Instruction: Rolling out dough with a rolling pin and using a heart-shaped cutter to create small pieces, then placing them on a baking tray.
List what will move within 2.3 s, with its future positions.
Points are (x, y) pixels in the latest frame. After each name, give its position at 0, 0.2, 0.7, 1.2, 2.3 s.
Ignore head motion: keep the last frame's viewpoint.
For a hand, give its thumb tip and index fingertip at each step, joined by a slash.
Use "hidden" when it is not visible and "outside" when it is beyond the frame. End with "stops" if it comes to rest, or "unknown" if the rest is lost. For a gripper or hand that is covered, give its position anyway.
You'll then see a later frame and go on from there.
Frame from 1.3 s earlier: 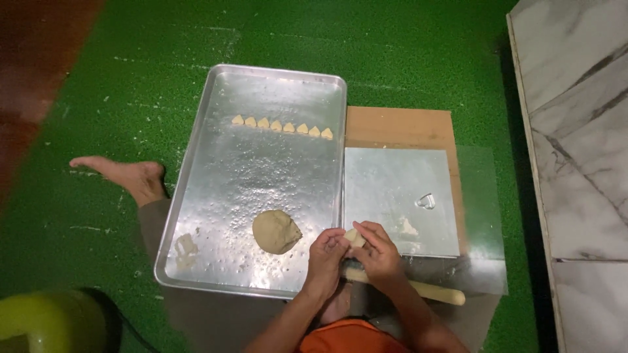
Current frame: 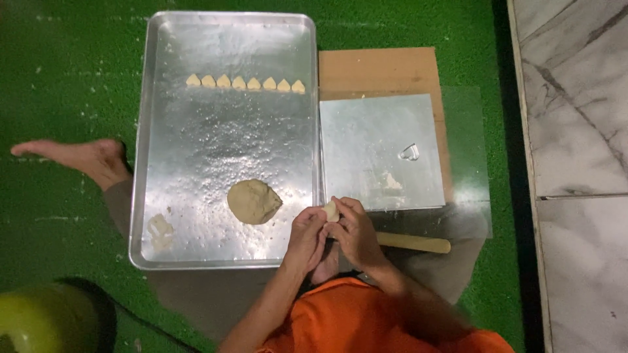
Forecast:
left hand: (321, 214)/(324, 213) (327, 215)/(332, 209) (333, 215)/(334, 208) (337, 222)/(336, 210) (336, 212)/(335, 201)
right hand: (327, 223)/(334, 198) (330, 219)/(335, 208) (342, 205)/(335, 199) (337, 215)/(335, 209) (341, 211)/(344, 198)

